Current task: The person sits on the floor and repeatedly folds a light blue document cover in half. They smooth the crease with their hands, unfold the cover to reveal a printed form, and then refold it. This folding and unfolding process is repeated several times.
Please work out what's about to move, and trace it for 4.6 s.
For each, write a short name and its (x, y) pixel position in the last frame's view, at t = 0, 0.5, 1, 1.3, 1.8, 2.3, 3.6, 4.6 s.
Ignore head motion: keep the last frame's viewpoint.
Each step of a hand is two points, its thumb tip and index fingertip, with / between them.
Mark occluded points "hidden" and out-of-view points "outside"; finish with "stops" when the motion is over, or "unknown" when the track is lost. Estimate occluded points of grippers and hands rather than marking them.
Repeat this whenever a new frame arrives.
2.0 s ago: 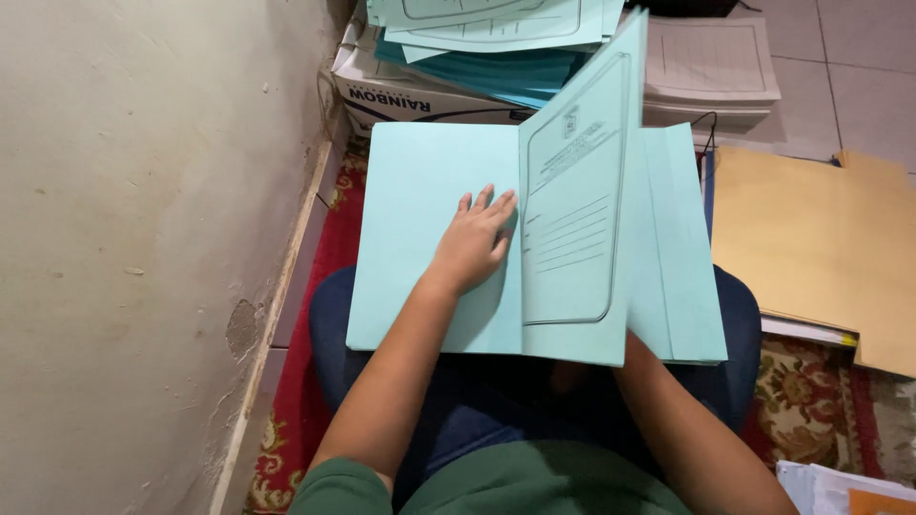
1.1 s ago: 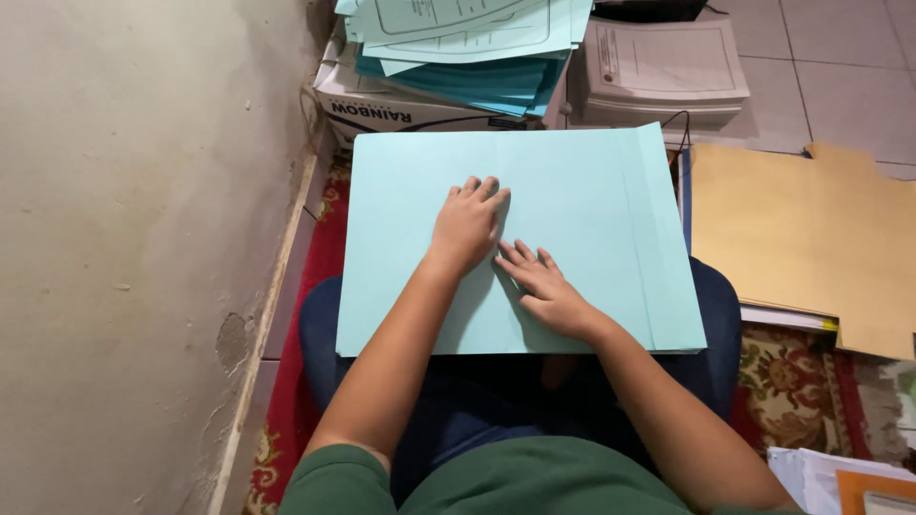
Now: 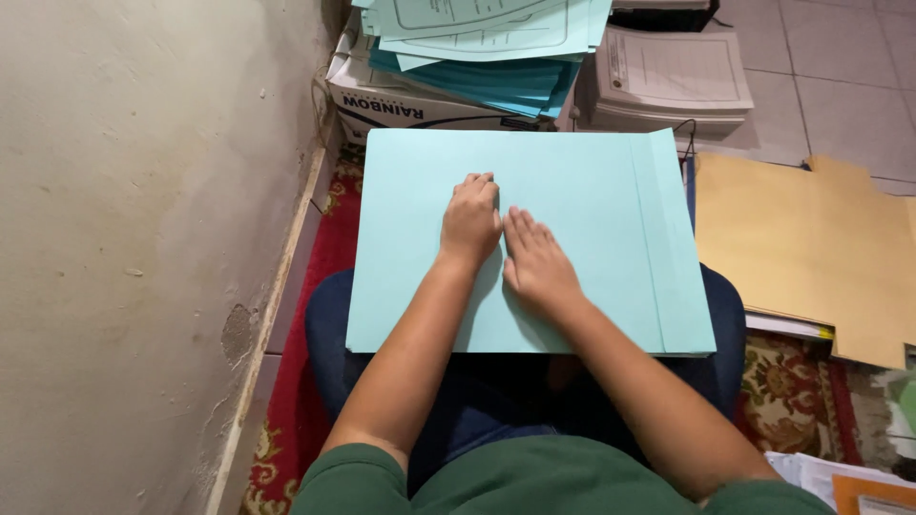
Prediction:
left hand: (487, 205)/(495, 192) (490, 200)/(494, 191) (481, 204)/(491, 188) (481, 204)/(486, 186) (475, 201)/(482, 182) (475, 202)/(481, 182) (526, 217)/(521, 183) (512, 202)/(512, 174)
right hand: (506, 262)/(504, 220) (501, 197)/(502, 158) (502, 273)/(509, 228) (493, 196)/(503, 158) (496, 228)/(505, 188) (490, 189)/(500, 151) (627, 200)/(649, 171) (618, 152)/(636, 127)

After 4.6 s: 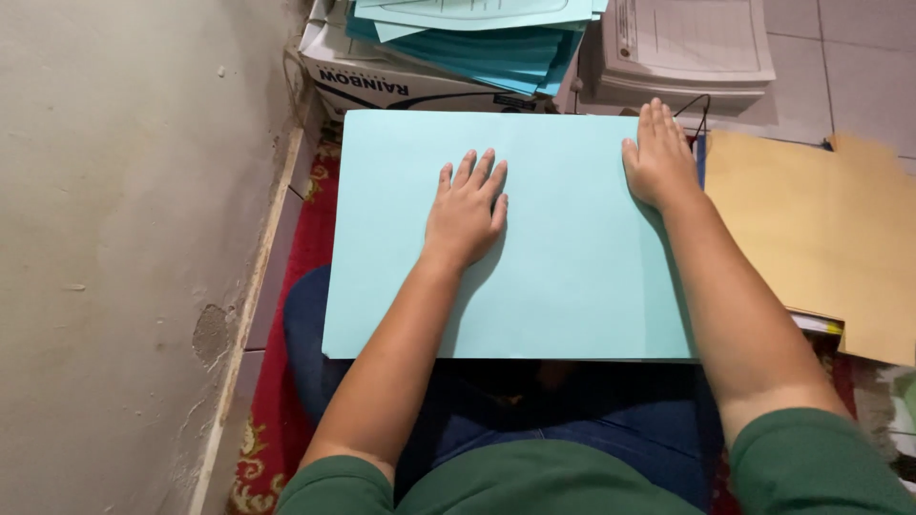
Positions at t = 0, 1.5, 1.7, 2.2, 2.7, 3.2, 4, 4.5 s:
left hand: (505, 198)/(506, 166) (492, 191)/(477, 162) (508, 198)/(495, 163) (487, 186)/(489, 152) (466, 187)/(468, 151) (456, 178)/(452, 146) (455, 184)/(458, 151) (466, 187)/(469, 162)
right hand: (625, 139)/(646, 109) (624, 214)/(647, 176) (634, 225)/(656, 188) (629, 157)/(653, 118) (492, 272)/(501, 224) (470, 153)/(484, 113) (474, 202)/(487, 159) (618, 160)/(649, 131)

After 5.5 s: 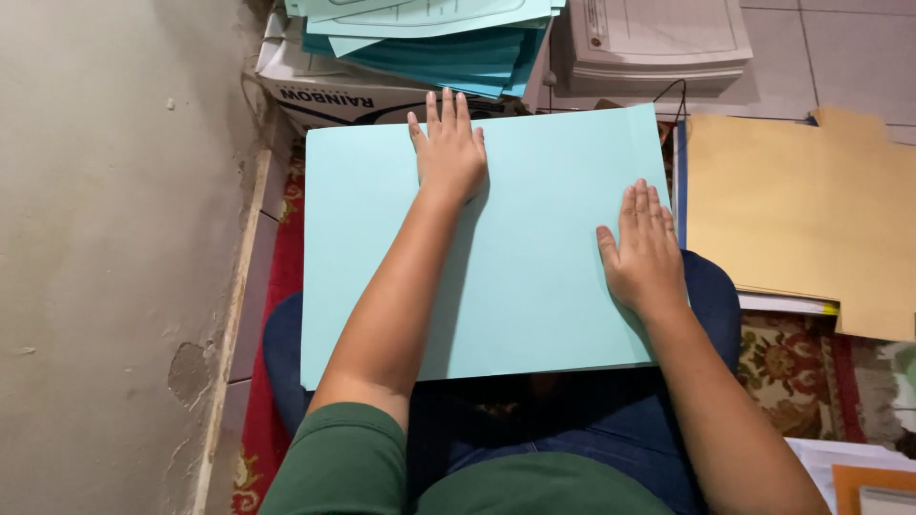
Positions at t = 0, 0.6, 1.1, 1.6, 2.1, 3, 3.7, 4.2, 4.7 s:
light blue printed document cover: (498, 243) (492, 256) (496, 243) (486, 228) (492, 240) (381, 254) stops
light blue printed document cover: (404, 6) (404, 6) outside outside outside (526, 302) (563, 240) stops
left hand: (478, 129)/(460, 94) (442, 173)/(436, 135) (364, 32)/(358, 42) unknown
right hand: (601, 230)/(631, 188) (464, 271)/(467, 217) (443, 188)/(447, 145) (441, 184)/(445, 140) (449, 186)/(442, 164) (646, 274)/(625, 252) (650, 293)/(663, 252) (653, 292)/(665, 253) (647, 290)/(659, 247)

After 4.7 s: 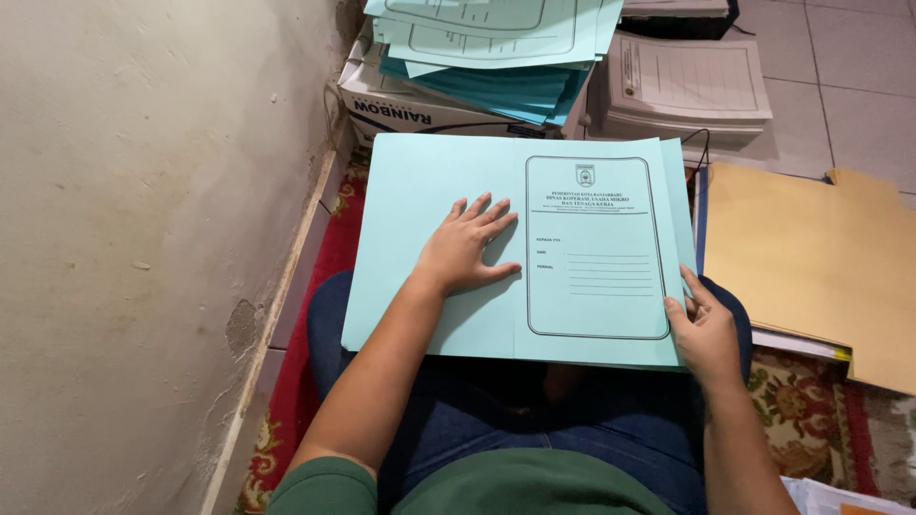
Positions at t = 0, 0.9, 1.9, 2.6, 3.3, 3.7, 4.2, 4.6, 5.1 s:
light blue printed document cover: (597, 249) (599, 251) (591, 235) (533, 253) stops
left hand: (521, 268)/(518, 216) (521, 270)/(519, 216) (504, 242)/(516, 212) (495, 230)/(511, 203) (489, 227)/(503, 201) (490, 231)/(497, 192) (490, 225)/(496, 199) (489, 228)/(498, 203) (481, 222)/(491, 194)
right hand: (670, 302)/(684, 264) (656, 306)/(681, 265) (536, 268)/(539, 241) (513, 285)/(508, 248) (508, 213)/(513, 181) (506, 241)/(511, 205) (502, 205)/(514, 170) (499, 290)/(511, 247) (490, 185)/(509, 148)

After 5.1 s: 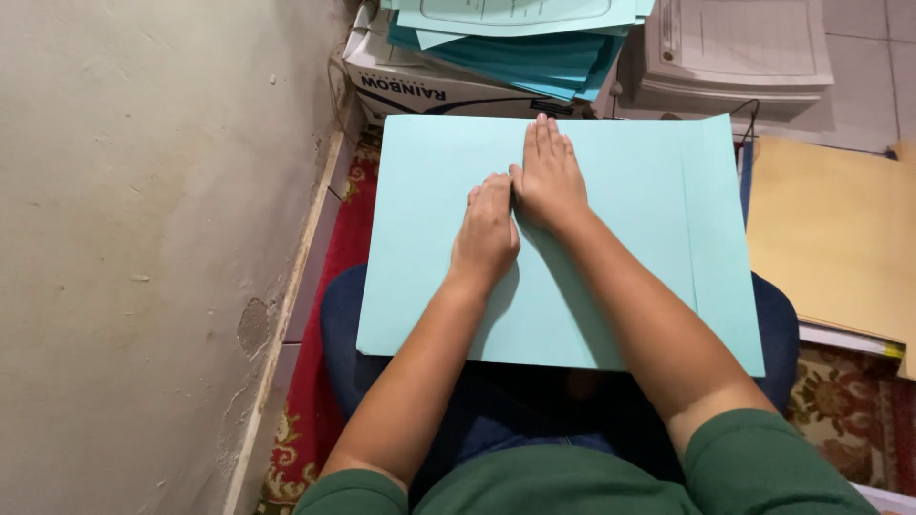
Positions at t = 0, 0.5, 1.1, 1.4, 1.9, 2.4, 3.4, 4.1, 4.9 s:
left hand: (501, 214)/(512, 182) (503, 215)/(514, 182) (507, 211)/(510, 179) (555, 217)/(521, 180) (565, 228)/(523, 183) (553, 214)/(523, 179) (546, 229)/(531, 187) (560, 150)/(542, 115) (538, 238)/(529, 199)
right hand: (511, 169)/(531, 127) (515, 285)/(528, 236) (516, 180)/(533, 139) (575, 263)/(604, 225) (653, 279)/(691, 240) (671, 272)/(698, 233) (654, 225)/(687, 190) (656, 222)/(687, 189) (572, 249)/(590, 209)

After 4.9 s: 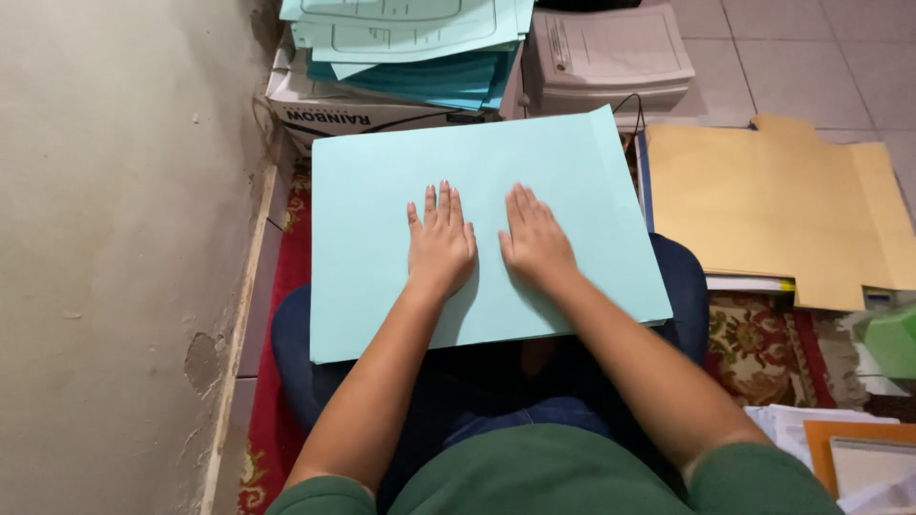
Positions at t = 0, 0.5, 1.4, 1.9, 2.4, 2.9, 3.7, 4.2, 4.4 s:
light blue printed document cover: (481, 235) (476, 233) (480, 233) (484, 230) (482, 230) (484, 231) (461, 219) (456, 223) (476, 218)
light blue printed document cover: (389, 10) (389, 10) (389, 10) (389, 10) (389, 10) (389, 10) (418, 13) (423, 20) (436, 48)
left hand: (468, 226)/(454, 194) (472, 223)/(450, 189) (470, 219)/(462, 186) (476, 221)/(466, 189) (486, 135)/(458, 111) (483, 187)/(479, 156) (408, 128)/(408, 111) (408, 129)/(406, 112) (415, 127)/(411, 106)
right hand: (501, 234)/(511, 196) (570, 165)/(589, 135) (567, 138)/(585, 109) (583, 243)/(602, 205) (584, 247)/(601, 205) (494, 254)/(510, 209) (462, 36)/(483, 13) (477, 8)/(483, 11) unknown

